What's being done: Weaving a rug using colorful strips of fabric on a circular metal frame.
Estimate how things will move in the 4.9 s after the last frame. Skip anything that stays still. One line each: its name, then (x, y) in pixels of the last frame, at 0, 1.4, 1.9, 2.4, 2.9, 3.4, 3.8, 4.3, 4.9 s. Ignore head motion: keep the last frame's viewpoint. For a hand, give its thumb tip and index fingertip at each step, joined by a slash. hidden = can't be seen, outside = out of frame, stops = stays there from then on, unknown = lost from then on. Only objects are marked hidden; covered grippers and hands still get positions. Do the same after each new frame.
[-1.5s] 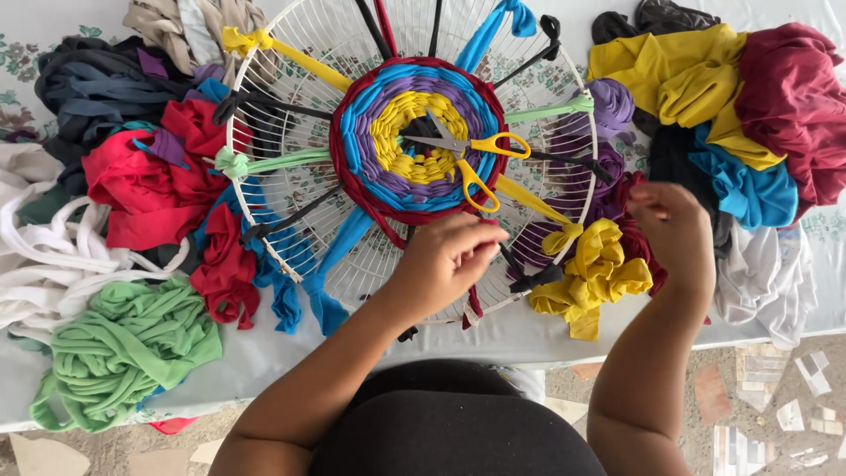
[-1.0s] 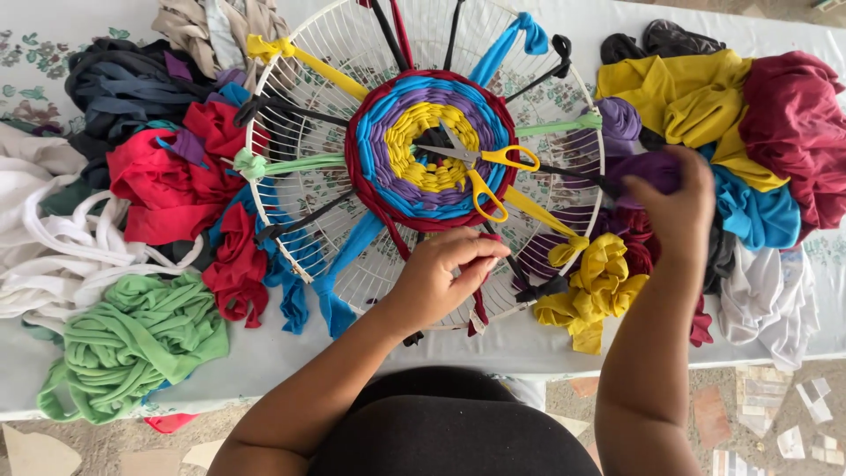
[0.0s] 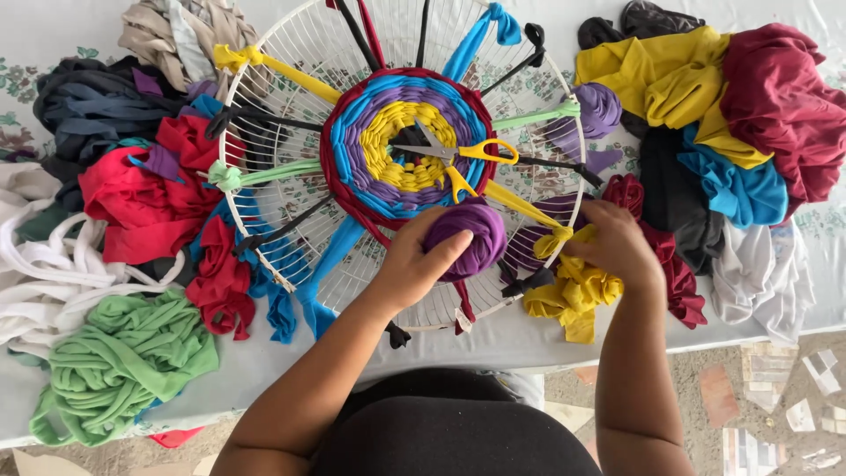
purple fabric strip wound into a ball: (467, 238) (466, 244) (457, 249) (454, 240) (465, 276) (457, 300) (452, 297) (437, 295) (439, 306)
ball of purple fabric strip: (531, 247) (659, 227) (494, 228) (665, 236) (605, 225) stops
maroon fabric strip: (378, 233) (382, 239) (392, 240) (388, 242) (383, 246) (381, 255) (382, 256) (429, 253) (445, 254)
left hand: (467, 237)/(470, 224) (470, 225)/(469, 227) (446, 229)/(467, 217) (447, 230)/(456, 222) (477, 314)/(479, 251) (455, 332)/(468, 279) (471, 338)/(461, 264) (448, 255)/(446, 233) (484, 244)/(479, 233)
right hand: (572, 236)/(580, 201) (673, 256)/(647, 197) (483, 256)/(493, 209) (755, 229)/(705, 199) (533, 262)/(499, 234) (493, 245)/(482, 234) (494, 235)/(492, 226) (496, 233)/(483, 234) (488, 266)/(493, 240)

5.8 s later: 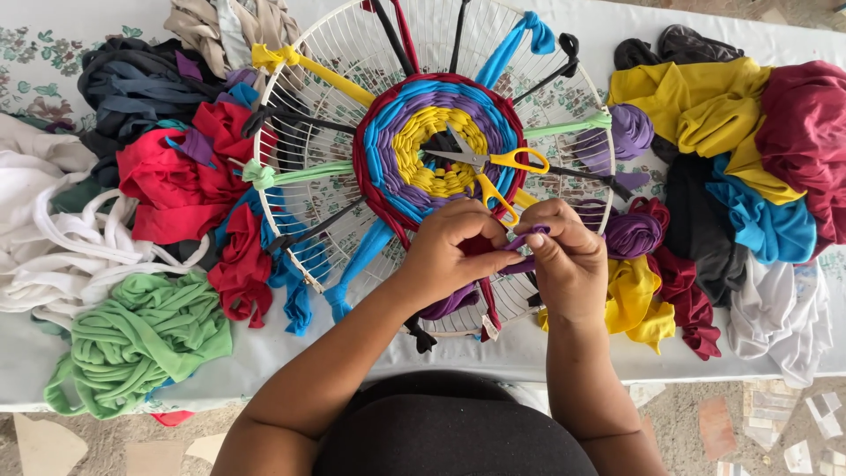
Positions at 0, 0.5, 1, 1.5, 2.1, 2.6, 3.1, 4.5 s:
purple fabric strip wound into a ball: (452, 300) (452, 306) (520, 256) (517, 248) (511, 258) (458, 290) (458, 291) (507, 245)
maroon fabric strip: (476, 245) (479, 265) (483, 263) (480, 265) (467, 255) (460, 240) (455, 243) (404, 246)
left hand: (517, 262)/(496, 250) (510, 265)/(509, 252) (522, 275)/(503, 258) (516, 271)/(508, 254) (507, 257)/(499, 248) (493, 241)/(491, 233) (489, 242)/(484, 235) (511, 270)/(498, 259)
right hand: (528, 239)/(525, 235) (532, 234)/(531, 232) (529, 238)/(533, 232) (525, 238)/(531, 246) (518, 249)/(520, 237) (499, 251)/(503, 238) (505, 245)/(501, 235) (519, 242)/(519, 237)

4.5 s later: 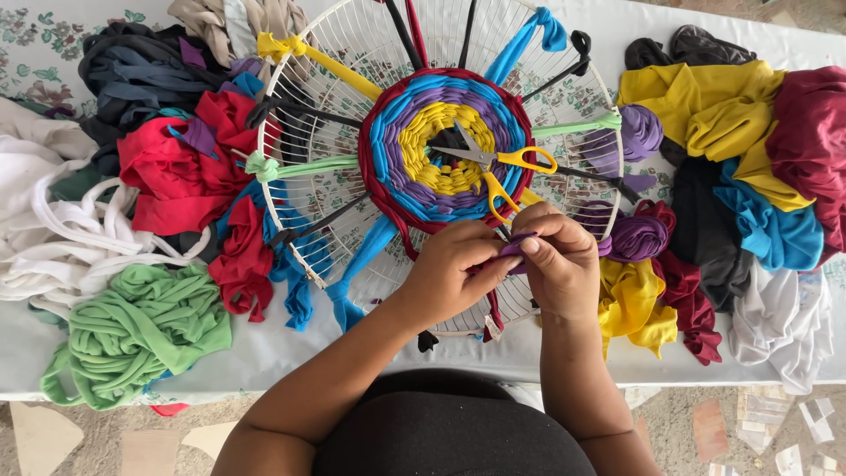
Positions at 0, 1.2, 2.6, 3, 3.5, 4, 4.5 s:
purple fabric strip wound into a ball: (513, 247) (463, 282) (481, 292) (473, 293) (475, 293) (471, 295) (463, 293)
maroon fabric strip: (408, 246) (456, 236) (471, 254) (465, 254) (464, 255) (463, 255) (450, 249)
left hand: (516, 272)/(503, 261) (487, 232)/(483, 233) (499, 247)/(491, 239) (494, 246)/(486, 233) (486, 242)/(486, 229) (500, 262)/(492, 245) (484, 246)/(480, 238)
right hand: (524, 244)/(525, 238) (514, 243)/(508, 237) (506, 250)/(519, 243) (499, 246)/(507, 233) (499, 249)/(503, 222) (504, 245)/(510, 243) (509, 215)/(514, 207)

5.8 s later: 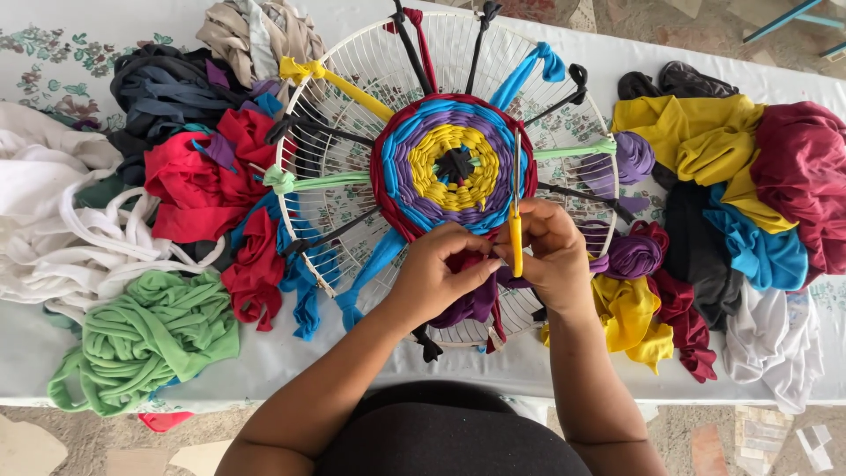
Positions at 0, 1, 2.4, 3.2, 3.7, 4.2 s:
yellow-handled scissors: (516, 212) (489, 255) (489, 254) (497, 185) stops
maroon fabric strip: (463, 260) (441, 276) (438, 247) (447, 239) (483, 234) (498, 235)
left hand: (492, 264)/(488, 251) (458, 234)/(462, 228) (465, 235)/(459, 230) (472, 239)/(469, 231) (492, 260)/(489, 250) (485, 255)/(483, 243)
right hand: (500, 250)/(516, 207) (490, 296)/(498, 250) (476, 298)/(499, 249) (507, 223)/(520, 179) (489, 268)/(486, 240) (505, 247)/(499, 235)

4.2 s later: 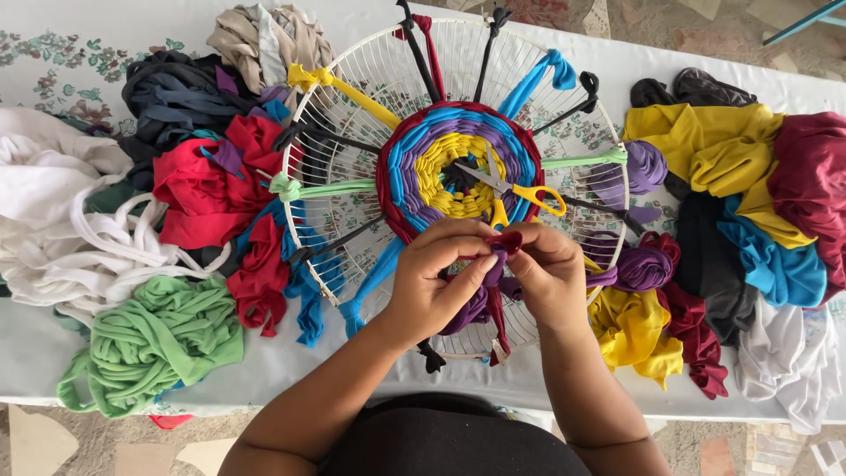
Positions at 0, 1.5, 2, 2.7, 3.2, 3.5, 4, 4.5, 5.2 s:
purple fabric strip wound into a ball: (471, 301) (510, 286) (478, 302) (473, 308) (478, 310) (477, 307) (476, 303) (468, 306) (467, 307)
maroon fabric strip: (506, 242) (508, 257) (504, 253) (507, 254) (492, 277) (491, 271) (505, 253) (504, 244) (505, 243)
left hand: (493, 262)/(490, 251) (496, 301)/(497, 289) (485, 291)/(482, 281) (488, 284)/(483, 274) (490, 297)/(487, 274) (488, 291)/(485, 271) (488, 282)/(482, 273) (492, 266)/(485, 255) (494, 260)/(488, 249)
right hand: (513, 254)/(507, 242) (518, 262)/(507, 249) (528, 247)/(520, 242) (546, 245)/(531, 251) (527, 291)/(524, 254) (494, 281)/(500, 265) (538, 246)/(527, 240) (509, 256)/(509, 248) (508, 258)/(505, 247)

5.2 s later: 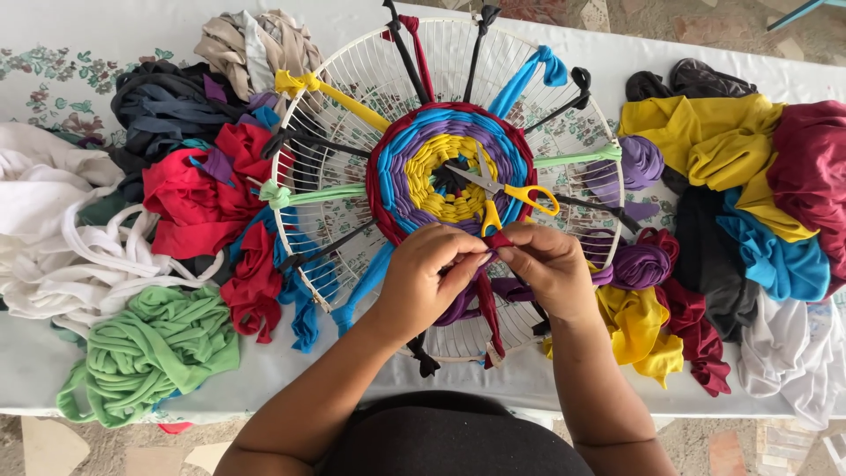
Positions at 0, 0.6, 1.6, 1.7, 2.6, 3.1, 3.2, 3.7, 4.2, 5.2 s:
purple fabric strip wound into a ball: (460, 305) (455, 302) (454, 304) (453, 304) (463, 306) (449, 313) (452, 312) (459, 308) (473, 303) (503, 281)
maroon fabric strip: (497, 241) (483, 249) (492, 258) (496, 258) (494, 252) (478, 257) (478, 251) (471, 250) (499, 251) (479, 259)
left hand: (485, 258)/(479, 247) (473, 253)/(466, 247) (473, 267)/(475, 255) (478, 269)/(480, 258) (482, 286)/(492, 271) (499, 268)/(492, 252) (498, 259)/(489, 243) (496, 254)/(488, 238) (498, 249)/(490, 239) (507, 260)/(497, 252)
right hand: (502, 255)/(499, 244) (486, 258)/(496, 250) (510, 247)/(508, 243) (519, 246)/(516, 241) (509, 239)/(506, 237) (511, 252)/(509, 237) (514, 247)/(525, 232) (513, 247)/(508, 237) (513, 242)/(511, 235) (535, 248)/(529, 246)

